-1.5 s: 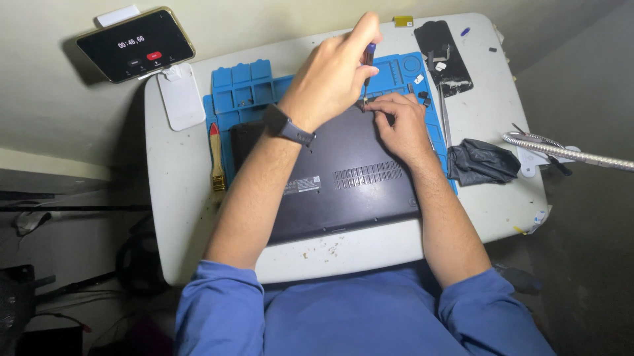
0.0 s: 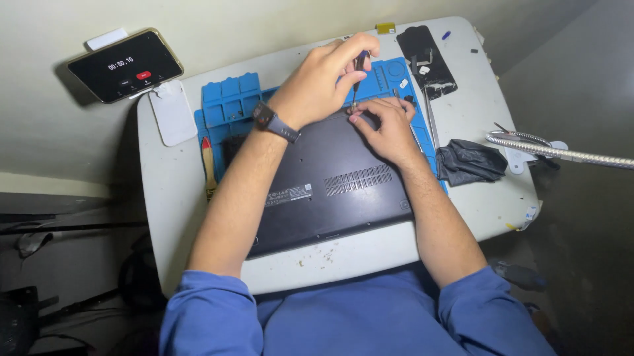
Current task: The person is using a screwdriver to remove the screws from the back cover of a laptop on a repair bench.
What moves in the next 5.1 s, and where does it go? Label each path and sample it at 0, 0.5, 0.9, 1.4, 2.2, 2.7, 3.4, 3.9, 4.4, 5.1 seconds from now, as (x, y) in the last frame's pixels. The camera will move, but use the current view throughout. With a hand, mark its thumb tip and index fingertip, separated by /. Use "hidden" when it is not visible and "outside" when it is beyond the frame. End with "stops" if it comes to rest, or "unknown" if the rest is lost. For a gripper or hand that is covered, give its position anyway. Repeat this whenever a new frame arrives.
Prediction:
left hand: (356, 75)/(372, 61) (358, 89)/(366, 49) (355, 90)/(363, 55) (352, 88)/(362, 51) (360, 93)/(364, 51) (353, 93)/(365, 52) (359, 86)/(356, 47) (361, 91)/(364, 50) (355, 94)/(367, 53) (359, 91)/(362, 53)
right hand: (352, 118)/(354, 115) (358, 115)/(354, 115) (357, 114)/(355, 115) (358, 114)/(352, 115) (357, 117)/(354, 115) (358, 118)/(354, 116) (359, 119)/(350, 116) (360, 121)/(348, 116) stops

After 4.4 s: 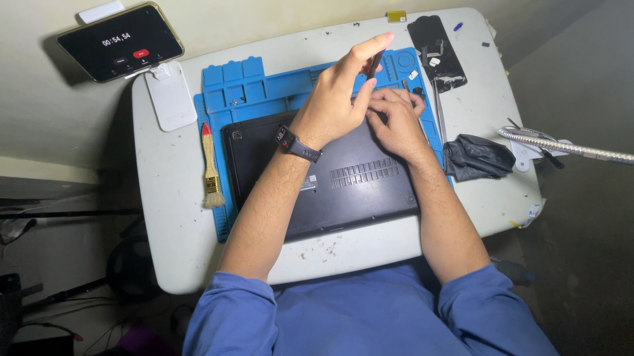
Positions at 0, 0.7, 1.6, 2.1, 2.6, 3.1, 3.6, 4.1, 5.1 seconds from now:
right hand: (371, 114)/(358, 112) (371, 114)/(357, 114) (372, 114)/(358, 115) (374, 117)/(354, 109) (373, 115)/(353, 109) (375, 115)/(354, 112) (375, 114)/(354, 112) (373, 113)/(355, 114) (384, 106)/(367, 86)

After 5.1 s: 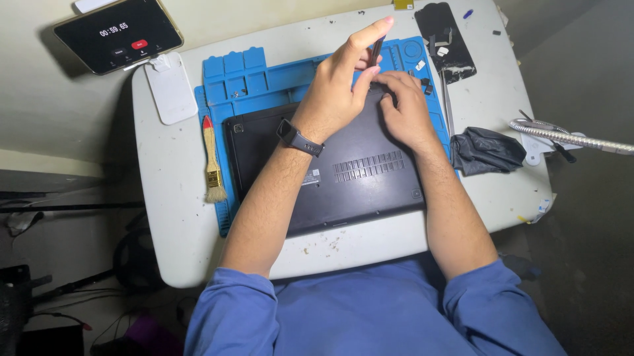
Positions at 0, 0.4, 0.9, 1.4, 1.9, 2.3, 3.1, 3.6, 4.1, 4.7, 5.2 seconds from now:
precision screwdriver with dark handle: (373, 58) (375, 57) (375, 58) (369, 55) (373, 55) (369, 59) (273, 87) (279, 91) (289, 96) stops
left hand: (376, 70)/(385, 24) (372, 71)/(386, 22) (374, 72)/(386, 22) (374, 68)/(377, 19) (379, 74)/(384, 18) (379, 69)/(378, 25) (262, 76)/(206, 65) (268, 79)/(215, 68) (288, 87)/(234, 69) (296, 90)/(243, 68) (292, 88)/(240, 69)
right hand: (388, 98)/(370, 78) (400, 96)/(383, 78) (397, 94)/(388, 77) (396, 93)/(388, 77) (397, 94)/(390, 76) (399, 93)/(390, 75) (344, 116)/(350, 98) (347, 109)/(351, 104) (345, 110)/(345, 107) (340, 117)/(342, 112) (344, 115)/(345, 105)

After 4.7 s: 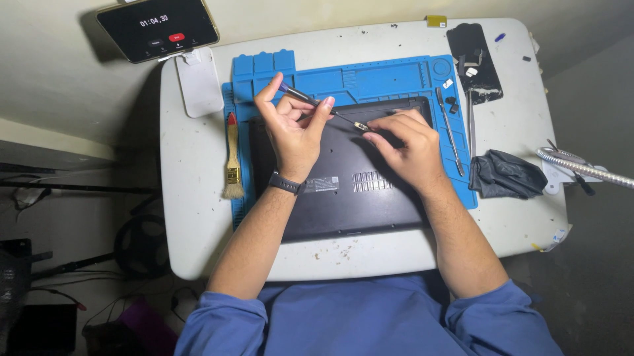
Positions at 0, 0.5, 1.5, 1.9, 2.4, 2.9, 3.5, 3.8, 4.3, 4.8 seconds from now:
precision screwdriver with dark handle: (326, 109) (324, 108) (331, 111) (332, 114) (324, 110) (325, 109) (327, 109) (343, 98) (449, 59) (454, 64)
left hand: (328, 101)/(279, 76) (324, 99)/(276, 75) (334, 106)/(287, 77) (335, 106)/(289, 78) (326, 101)/(278, 79) (328, 103)/(279, 77) (327, 101)/(278, 77) (338, 91)/(284, 61) (446, 64)/(458, 14) (449, 69)/(473, 28)
right hand: (367, 131)/(370, 127) (371, 129)/(374, 120) (368, 137)/(369, 128) (369, 137)/(369, 135) (369, 131)/(371, 133) (366, 135)/(373, 128) (370, 134)/(369, 133) (442, 100)/(438, 94) (453, 107)/(433, 95) (445, 106)/(426, 96)

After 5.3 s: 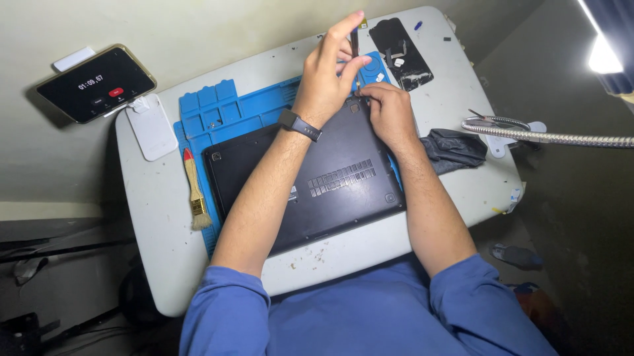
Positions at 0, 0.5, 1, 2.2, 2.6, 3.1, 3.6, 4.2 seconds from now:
precision screwdriver with dark handle: (356, 56) (192, 122) (187, 178) (264, 146) stops
left hand: (366, 58)/(357, 17) (193, 117)/(149, 93) (190, 176)/(149, 162) (273, 145)/(266, 123) (275, 145)/(268, 124) (275, 152)/(263, 125) (278, 149)/(269, 125) (271, 148)/(262, 121)
right hand: (377, 99)/(357, 94) (359, 101)/(350, 101) (352, 101)/(346, 99) (345, 103)/(339, 100) stops

